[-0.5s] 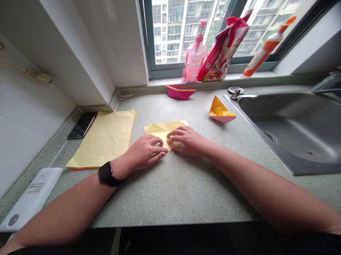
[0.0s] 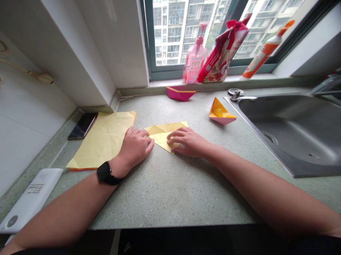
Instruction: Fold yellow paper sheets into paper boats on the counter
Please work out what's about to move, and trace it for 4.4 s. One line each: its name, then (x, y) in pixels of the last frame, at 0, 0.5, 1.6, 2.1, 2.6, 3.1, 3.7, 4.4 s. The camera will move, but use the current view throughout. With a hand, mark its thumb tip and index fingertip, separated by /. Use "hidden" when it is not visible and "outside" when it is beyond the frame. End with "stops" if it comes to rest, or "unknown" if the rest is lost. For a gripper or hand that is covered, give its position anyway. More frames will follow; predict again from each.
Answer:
folded yellow paper: (165, 135) (164, 135) (171, 145) (166, 149) (169, 149) (167, 149) stops
left hand: (153, 140)/(151, 144) (152, 140)/(153, 133) (158, 148)/(165, 147) (160, 148)/(166, 145) (170, 168)/(169, 151) (155, 161)/(162, 158) (153, 162)/(154, 162) (151, 152)/(157, 137)
right hand: (171, 150)/(168, 146) (171, 149)/(167, 147) (184, 130)/(174, 126) (177, 145)/(169, 143) (182, 151)/(176, 151) (176, 157)/(172, 155) (181, 160)/(169, 155) (181, 148)/(174, 141)

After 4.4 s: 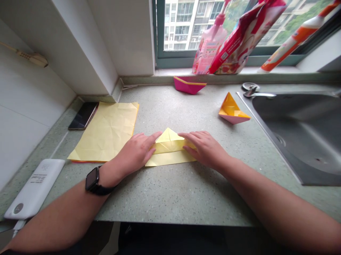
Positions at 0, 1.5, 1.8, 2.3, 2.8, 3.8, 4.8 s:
left hand: (154, 148)/(161, 134) (170, 164)/(175, 150) (170, 164)/(174, 152) (171, 166)/(174, 151) (170, 165)/(174, 151) (169, 161)/(171, 154) (150, 152)/(145, 156)
right hand: (185, 145)/(178, 137) (180, 153)/(174, 154) (184, 151)/(179, 152) (196, 150)/(191, 153) (201, 143)/(198, 147) (179, 155)/(172, 152) (178, 155)/(170, 152)

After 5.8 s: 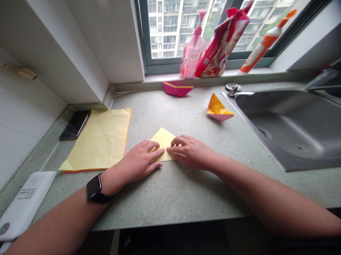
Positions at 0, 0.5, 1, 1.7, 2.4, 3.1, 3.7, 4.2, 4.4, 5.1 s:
folded yellow paper: (164, 145) (165, 145) (166, 147) (165, 147) (164, 143) (160, 157) (161, 152) (162, 149) (163, 148) (166, 143)
left hand: (162, 164)/(165, 154) (161, 164)/(164, 154) (154, 157)/(156, 158) (143, 166)/(139, 159) (159, 166)/(157, 139) (147, 146)/(150, 134) (170, 175)/(166, 150) (159, 165)/(169, 148) (159, 160)/(163, 144) (148, 150)/(155, 140)
right hand: (174, 155)/(168, 155) (177, 154)/(174, 154) (188, 150)/(190, 154) (192, 142)/(195, 148) (180, 144)/(170, 142) (182, 134)/(179, 123) (175, 152)/(164, 147) (173, 159)/(166, 152) (176, 159)/(168, 152) (185, 152)/(182, 155)

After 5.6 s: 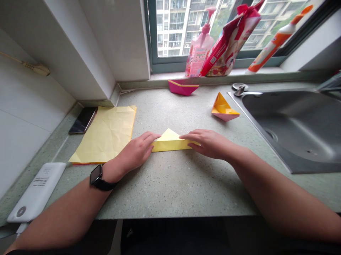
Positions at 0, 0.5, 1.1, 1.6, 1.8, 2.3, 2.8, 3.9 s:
left hand: (151, 146)/(161, 138) (161, 154)/(170, 150) (166, 162)/(171, 150) (168, 161)/(173, 148) (169, 161)/(173, 149) (168, 160)/(173, 149) (167, 158)/(170, 145) (152, 151)/(152, 151)
right hand: (189, 143)/(179, 141) (187, 142)/(178, 140) (182, 144)/(176, 145) (179, 149)/(174, 151) (182, 149)/(179, 152) (196, 148)/(193, 151) (190, 138)/(184, 140) (177, 156)/(168, 150)

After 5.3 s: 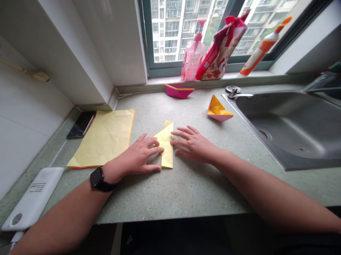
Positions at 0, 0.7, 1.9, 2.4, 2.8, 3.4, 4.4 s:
folded yellow paper: (165, 144) (160, 146) (153, 151) stops
left hand: (160, 169)/(164, 152) (160, 156)/(161, 154) (164, 165)/(171, 159) (168, 169)/(173, 156) stops
right hand: (176, 151)/(170, 146) (178, 151)/(173, 149) (175, 146)/(176, 148) (174, 146)/(177, 148) (175, 145)/(175, 146) (177, 154)/(174, 157) (180, 146)/(177, 149)

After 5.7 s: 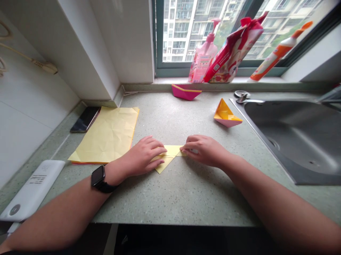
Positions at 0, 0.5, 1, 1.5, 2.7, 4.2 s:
folded yellow paper: (165, 156) (174, 145) (173, 141) (177, 139) stops
left hand: (164, 161)/(167, 155) (159, 155)/(162, 144) (163, 163)/(167, 155) (160, 163)/(172, 163) (156, 163)/(173, 162) (160, 163)/(175, 161)
right hand: (183, 150)/(183, 154) (186, 142)/(182, 138) (179, 155)/(174, 146) (178, 157)/(176, 157) (178, 153)/(175, 155) (179, 159)/(173, 160)

